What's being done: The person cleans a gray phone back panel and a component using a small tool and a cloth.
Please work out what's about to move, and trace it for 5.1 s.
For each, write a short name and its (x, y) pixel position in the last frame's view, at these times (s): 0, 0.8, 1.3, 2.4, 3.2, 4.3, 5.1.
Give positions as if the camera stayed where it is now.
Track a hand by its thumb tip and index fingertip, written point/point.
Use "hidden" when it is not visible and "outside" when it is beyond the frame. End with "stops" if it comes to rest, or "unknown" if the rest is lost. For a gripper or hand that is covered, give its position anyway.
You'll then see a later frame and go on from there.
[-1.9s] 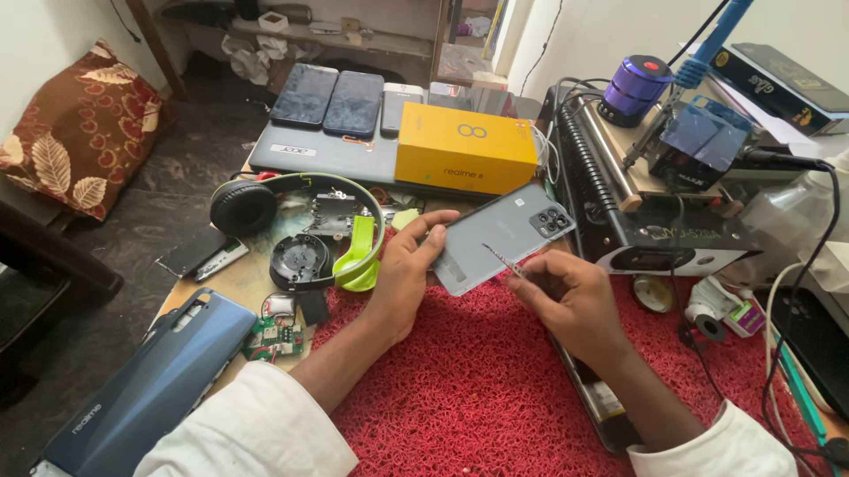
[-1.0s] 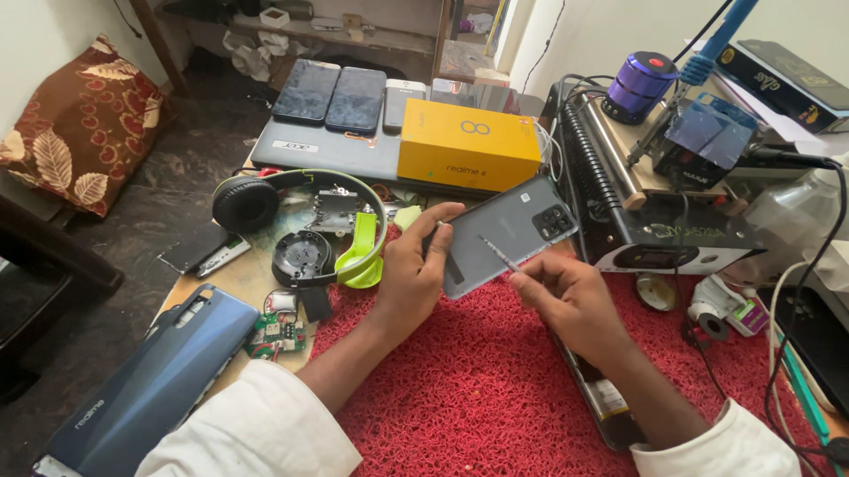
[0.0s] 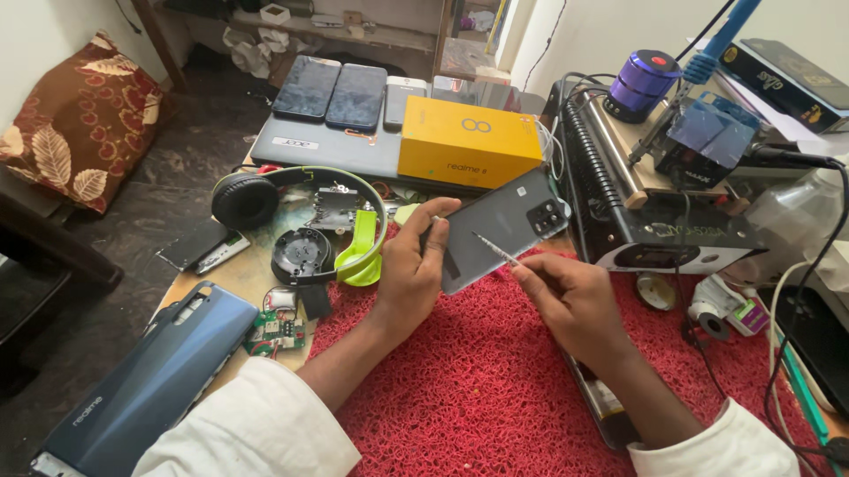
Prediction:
gray phone back panel: (497, 231) (495, 247) (478, 230) (484, 246) (483, 239) (480, 236) (477, 233)
small thin metal tool: (497, 249) (506, 262) (503, 252) (493, 266) (506, 272) (502, 283) (503, 264)
left hand: (444, 224)/(453, 206) (463, 257)/(484, 226) (458, 255)/(460, 215) (460, 262)/(476, 227) (460, 242)/(472, 221) (458, 240)/(467, 217) (457, 239)/(464, 216)
right hand: (520, 274)/(515, 273) (533, 269)/(523, 279) (530, 271)/(520, 257) (521, 278)/(517, 266) (511, 288)/(517, 268) (506, 296)/(504, 280) (522, 274)/(524, 263)

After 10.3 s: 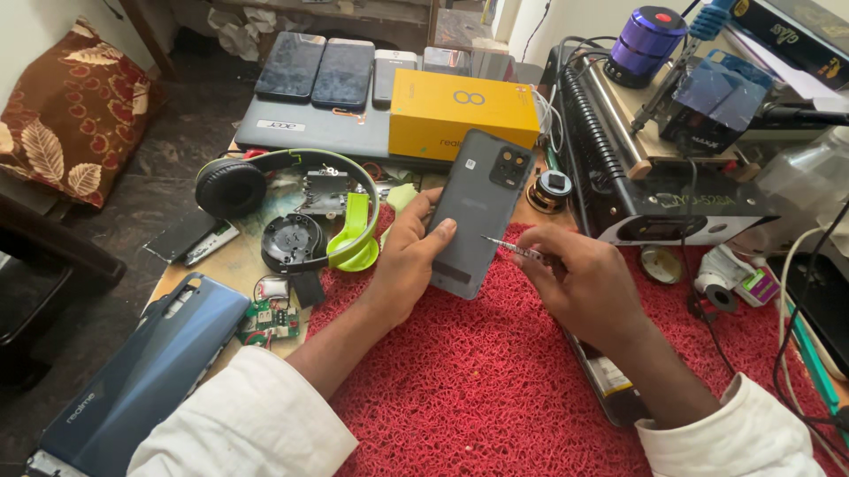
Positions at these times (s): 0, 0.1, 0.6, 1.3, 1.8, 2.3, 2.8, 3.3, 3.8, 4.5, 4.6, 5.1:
small thin metal tool: (515, 249) (507, 242) (512, 238) (515, 227) (523, 216) (526, 216) (528, 215) (530, 213) (529, 213) (530, 218) (531, 223) (524, 224)
left hand: (452, 221)/(460, 196) (453, 222)/(460, 196) (453, 221)/(461, 198) (452, 222)/(463, 197) (453, 220)/(461, 196) (453, 223)/(461, 197) (451, 223)/(460, 198) (441, 219)/(458, 198) (442, 222)/(459, 200) (444, 225)/(452, 202) (452, 228)/(457, 206) (461, 242)/(459, 207)
right hand: (521, 260)/(524, 244) (516, 249)/(521, 235) (523, 247)/(525, 237) (529, 244)/(529, 232) (535, 236)/(536, 227) (538, 234)/(537, 226) (539, 233)/(538, 222) (541, 230)/(539, 226) (541, 232)/(535, 225) (542, 235)/(540, 229) (543, 231)/(540, 224) (533, 235)/(537, 220)

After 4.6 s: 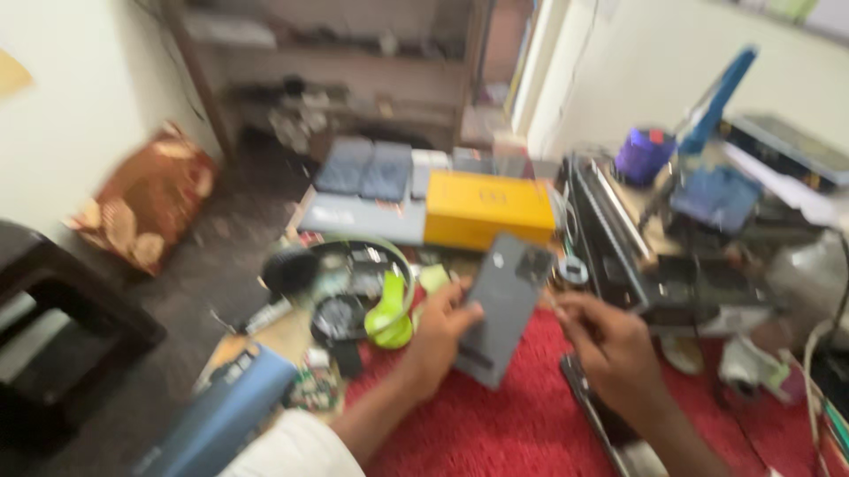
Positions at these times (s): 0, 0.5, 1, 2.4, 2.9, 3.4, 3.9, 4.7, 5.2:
left hand: (479, 308)/(483, 288) (487, 321)/(484, 288) (488, 318)/(487, 289) (490, 322)/(490, 293) stops

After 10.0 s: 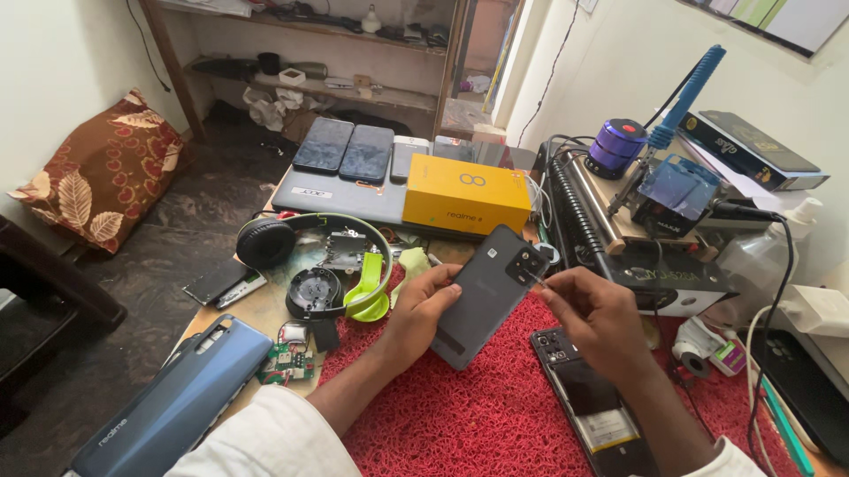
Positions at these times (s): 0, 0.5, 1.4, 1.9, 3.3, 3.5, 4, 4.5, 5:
gray phone back panel: (484, 297) (477, 285) (457, 258) (448, 255) (444, 249) stops
small thin metal tool: (537, 278) (539, 285) (514, 301) (512, 307) (514, 296) (514, 298) stops
left hand: (457, 288)/(475, 276) (448, 278)/(464, 265) (456, 281)/(456, 267) (448, 274)/(444, 258) (444, 268)/(442, 258) stops
right hand: (544, 296)/(542, 290) (541, 300)/(548, 289) (524, 319)/(524, 309) (521, 325)/(527, 319) (525, 313)/(521, 306) (527, 310)/(521, 301) (524, 318)/(524, 306) stops

